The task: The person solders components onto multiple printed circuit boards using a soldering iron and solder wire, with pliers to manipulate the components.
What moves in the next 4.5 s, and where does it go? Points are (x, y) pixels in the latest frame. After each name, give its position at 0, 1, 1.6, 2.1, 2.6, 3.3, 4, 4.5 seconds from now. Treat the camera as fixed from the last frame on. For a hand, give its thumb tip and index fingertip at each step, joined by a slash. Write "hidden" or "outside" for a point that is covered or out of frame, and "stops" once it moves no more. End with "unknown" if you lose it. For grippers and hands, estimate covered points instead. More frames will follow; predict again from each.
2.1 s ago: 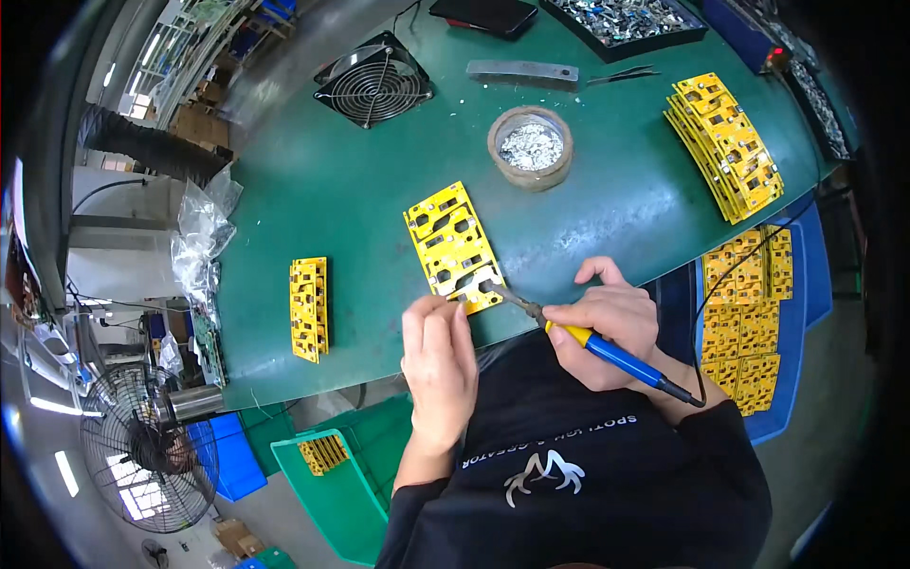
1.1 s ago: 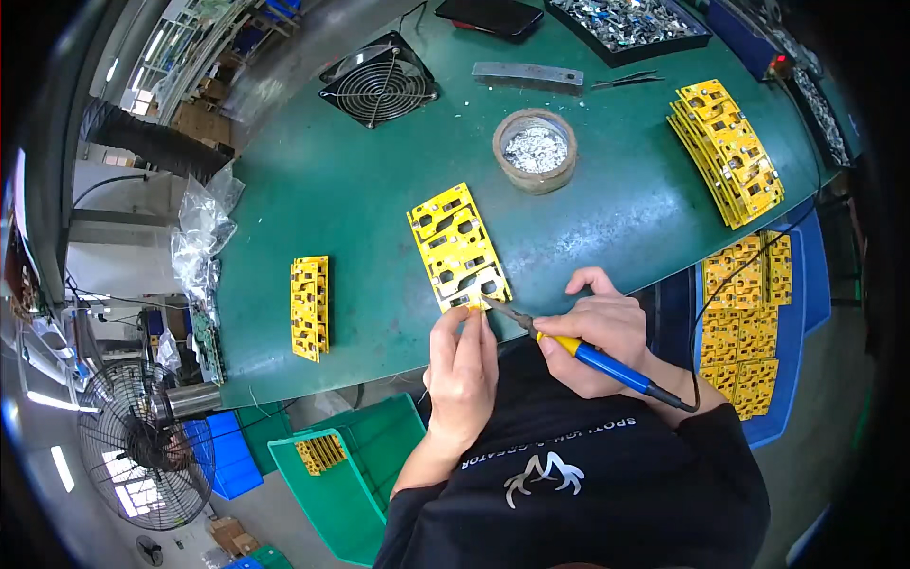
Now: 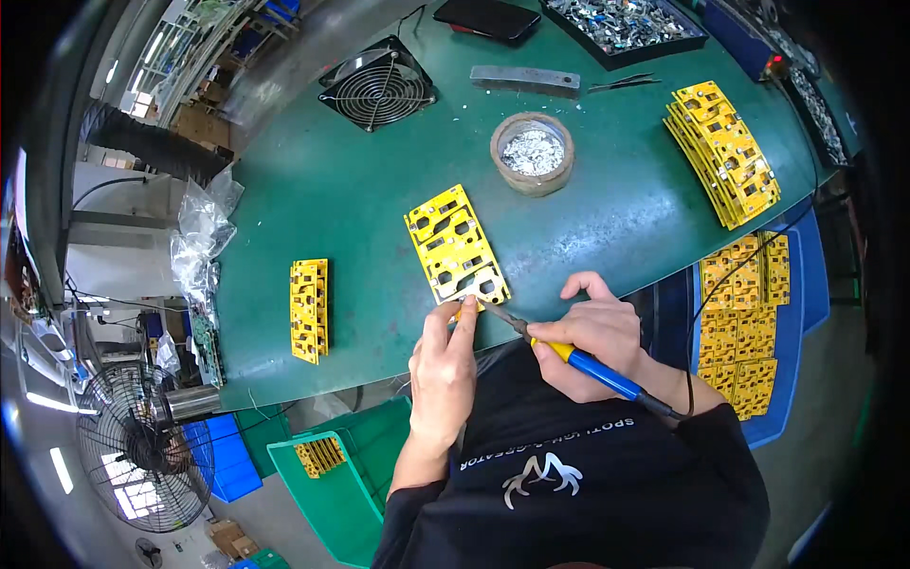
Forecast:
blue and yellow soldering iron: (580, 358) (622, 307) (617, 285) (613, 288) (620, 263) (605, 338) (592, 337) (588, 338)
yellow circuit board: (456, 252) (458, 258) (484, 279) (476, 291) (493, 288) stops
thin solder wire: (458, 316) (462, 322) (441, 305) (426, 292) (459, 319) (481, 292) (487, 288) (485, 285)
left hand: (457, 342)/(469, 297) (482, 326)/(482, 304) (461, 255)/(460, 235) (432, 295)/(423, 284) (472, 322)/(460, 312) (474, 305)/(473, 293) (492, 307)/(484, 289) (494, 301)/(488, 288)
right hand: (542, 346)/(537, 336) (577, 291)/(575, 267) (583, 267)/(587, 235) (581, 269)/(583, 241) (585, 245)/(589, 213) (568, 316)/(563, 305) (551, 319)/(552, 311) (547, 322)/(547, 312)

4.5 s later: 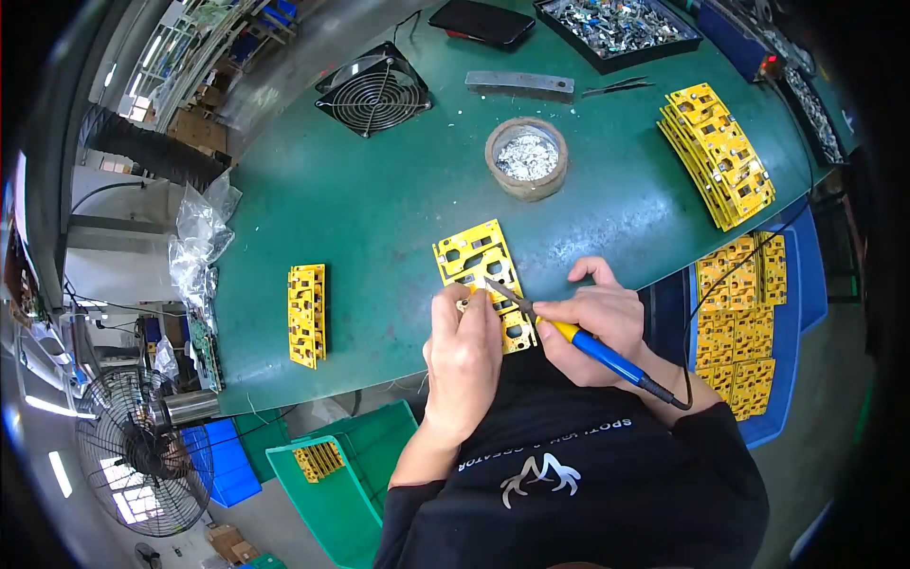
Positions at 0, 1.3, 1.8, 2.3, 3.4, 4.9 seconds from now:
blue and yellow soldering iron: (583, 340) (617, 280) (600, 334) (584, 359) (575, 364) (545, 306)
yellow circuit board: (483, 289) (469, 265) (461, 254) (462, 252) (462, 252) (481, 277)
thin solder wire: (481, 289) (448, 288) (459, 295) (477, 311) (457, 316) hidden
left hand: (490, 305)/(484, 292) (466, 303)/(458, 257) (458, 307)/(452, 296) (479, 326)/(473, 313) (472, 324)/(472, 304) (382, 326)/(374, 310)
right hand: (542, 325)/(542, 315) (574, 266)/(576, 240) (558, 312)/(556, 296) (542, 342)/(540, 333) (539, 345)/(536, 338) (507, 352)/(523, 267)

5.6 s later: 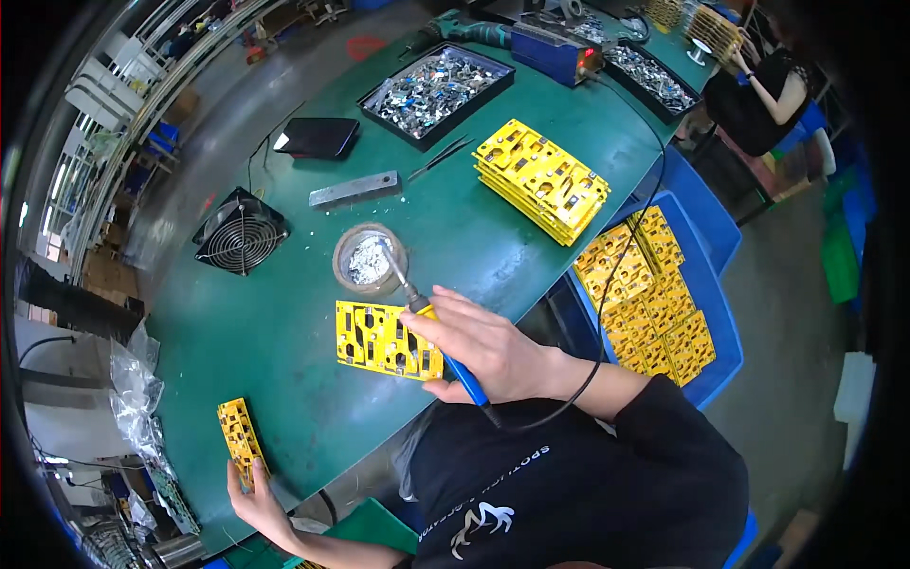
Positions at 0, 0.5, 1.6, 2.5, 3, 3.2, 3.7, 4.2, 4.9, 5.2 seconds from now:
blue and yellow soldering iron: (444, 344) (443, 349) (611, 204) (432, 380) (470, 341) (471, 387) (464, 399) (461, 408) (476, 397) (481, 401)
yellow circuit board: (392, 340) (396, 345) (545, 165) (538, 171) stops
yellow circuit board: (240, 440) (240, 440) (281, 413) (371, 380) (373, 375) (373, 376) (373, 376) (373, 376) (359, 362) (347, 358)
thin solder wire: hidden hidden hidden (371, 425) (372, 380) (373, 377) (372, 373) (359, 392) (347, 387) (347, 380)
left hand: (251, 462)/(227, 460) (251, 461)/(232, 457) (304, 442)/(268, 429) (381, 421)/(366, 415) (372, 394)/(368, 386) (378, 388)/(372, 379) (379, 385)/(372, 377) (381, 395)/(370, 373) (368, 380)/(353, 358) (353, 386)/(340, 374)
right hand: (432, 380)/(407, 315) (432, 391)/(405, 329) (571, 213)/(593, 153) (422, 396)/(396, 366) (438, 335)/(424, 305) (441, 385)/(421, 367) (433, 397)/(419, 384) (431, 401)/(417, 391) (443, 388)/(428, 377) (445, 396)/(431, 386)

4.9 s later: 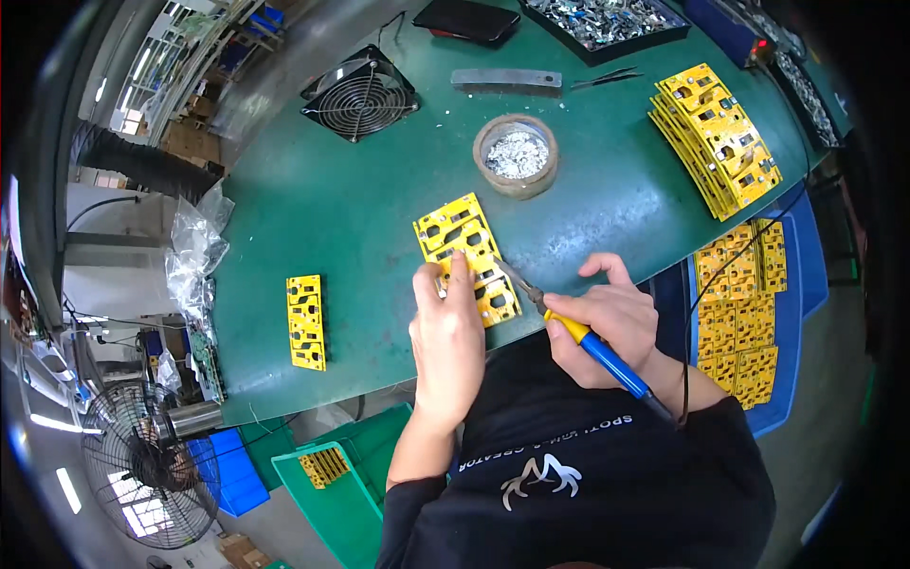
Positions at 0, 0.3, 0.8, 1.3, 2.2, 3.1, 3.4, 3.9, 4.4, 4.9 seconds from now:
blue and yellow soldering iron: (590, 341) (593, 348) (594, 354) (590, 355) (583, 355) (579, 361) (610, 332) (618, 303) (612, 304) (605, 262)
yellow circuit board: (466, 263) (458, 254) (459, 253) (461, 247) (461, 248) (461, 248) (458, 251) (480, 289) (465, 288) (481, 287)
thin solder wire: (444, 286) (449, 278) (481, 319) (476, 308) (483, 307) (458, 317) (461, 318) (437, 308) (414, 298) (442, 318)
left hand: (470, 285)/(460, 257) (453, 287)/(443, 270) (482, 327)/(477, 300) (472, 326)/(472, 300) (487, 321)/(480, 308) (461, 339)/(471, 295) (470, 334)/(476, 296) (462, 274)/(462, 255) (425, 297)/(419, 287) (450, 318)/(438, 318)
right hand: (556, 320)/(551, 303) (555, 330)/(550, 314) (558, 338)/(550, 323) unknown

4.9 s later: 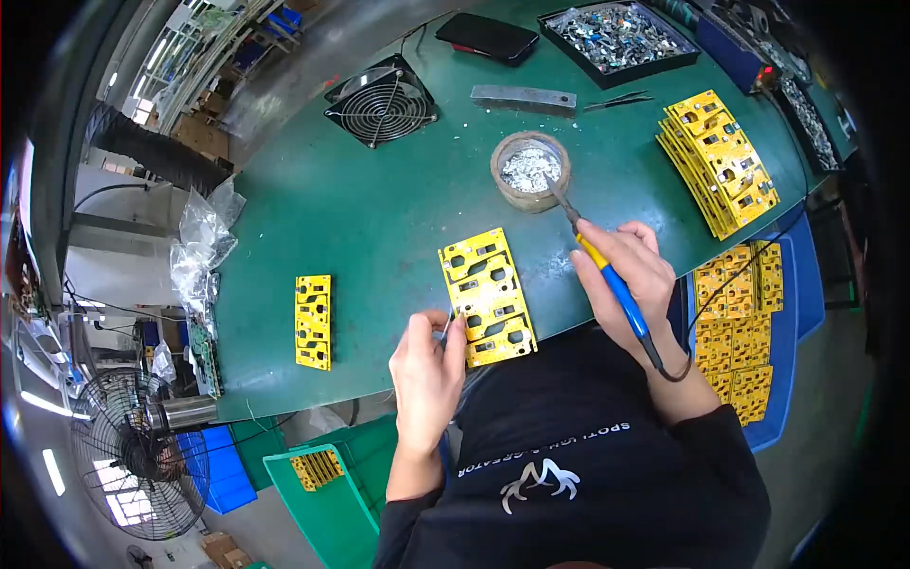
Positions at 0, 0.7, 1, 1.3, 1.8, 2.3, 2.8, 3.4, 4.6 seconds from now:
blue and yellow soldering iron: (610, 275) (584, 349) (580, 348) (576, 353) (608, 320) (607, 316) (585, 354) (581, 354) (584, 307)
yellow circuit board: (488, 296) (486, 295) (486, 295) (486, 295) (484, 291) (460, 257) (458, 257) (459, 257) (476, 276)
thin solder wire: (448, 324) (485, 297) (483, 293) (461, 304) (462, 310) (446, 289) (476, 312) (482, 313) (505, 333)
left hand: (456, 324)/(445, 324) (483, 308)/(480, 299) (489, 308)/(486, 296) (485, 308)/(481, 293) (487, 313)/(478, 285) (451, 290)/(441, 281) (481, 324)/(475, 313) (486, 327)/(481, 314) (523, 345)/(524, 326)
right hand: (580, 257)/(582, 229) (545, 331)/(545, 318) (541, 330)/(541, 318) (541, 334)/(539, 321) (568, 296)/(567, 278) (567, 294)/(567, 271) (545, 338)/(543, 326) (539, 341)/(537, 330) (543, 296)/(546, 261)

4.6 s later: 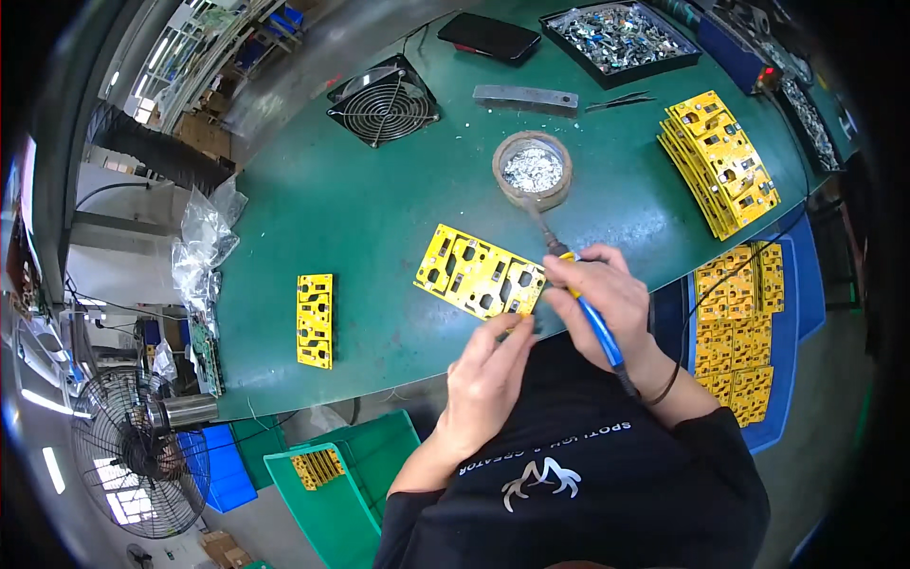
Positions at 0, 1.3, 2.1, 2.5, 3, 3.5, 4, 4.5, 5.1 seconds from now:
blue and yellow soldering iron: (587, 306) (778, 216) (597, 307) (526, 310) (597, 296) (602, 285) (586, 320) (578, 332) (571, 335)
yellow circuit board: (481, 275) (733, 145) (731, 152) stops
yellow circuit board: (314, 321) (310, 311) (459, 267) (467, 271) (483, 286) stops
thin solder wire: (509, 331) hidden hidden (439, 314) (456, 307) (457, 290) (475, 293) (481, 283) (463, 293)
left hand: (527, 343)/(528, 325) (322, 336)/(293, 333) (470, 334)/(434, 302) (449, 310)/(437, 298) (454, 315)/(449, 307) (475, 296)/(478, 276) (478, 296)/(476, 291) (484, 298)/(482, 288) (483, 300)/(480, 279)
right hand: (547, 295)/(550, 260) (739, 202)/(783, 153) (562, 311)/(571, 258) (503, 331)/(496, 283) (563, 286)/(567, 256) (569, 274)/(575, 240) (547, 311)/(551, 276) (540, 324)/(540, 297) (538, 329)/(538, 304)

